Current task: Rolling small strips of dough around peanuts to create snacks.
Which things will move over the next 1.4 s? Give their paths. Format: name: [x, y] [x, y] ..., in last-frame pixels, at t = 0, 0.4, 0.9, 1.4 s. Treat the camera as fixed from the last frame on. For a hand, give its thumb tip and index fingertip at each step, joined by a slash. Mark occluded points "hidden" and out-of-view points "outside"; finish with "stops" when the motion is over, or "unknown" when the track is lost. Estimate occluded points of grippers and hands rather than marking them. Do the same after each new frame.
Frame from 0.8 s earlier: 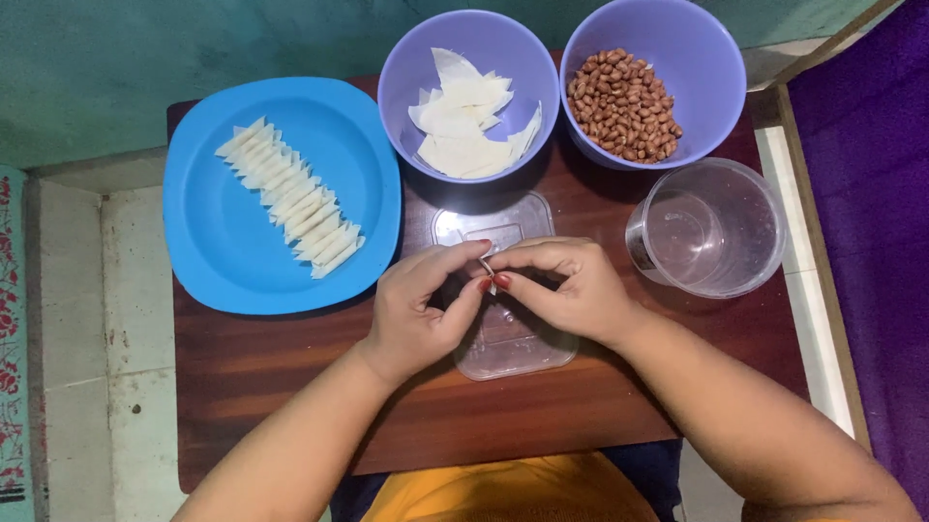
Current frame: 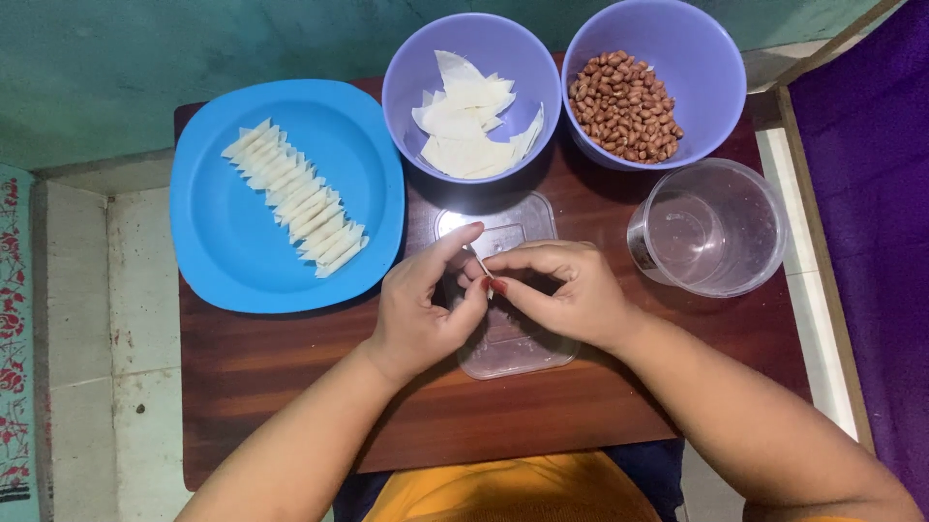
left hand: [482, 278]/[481, 226] [477, 281]/[476, 217] [492, 281]/[480, 217] [462, 255]/[454, 206]
right hand: [490, 282]/[483, 266] [502, 272]/[489, 259] [504, 273]/[494, 241] [518, 251]/[514, 222]

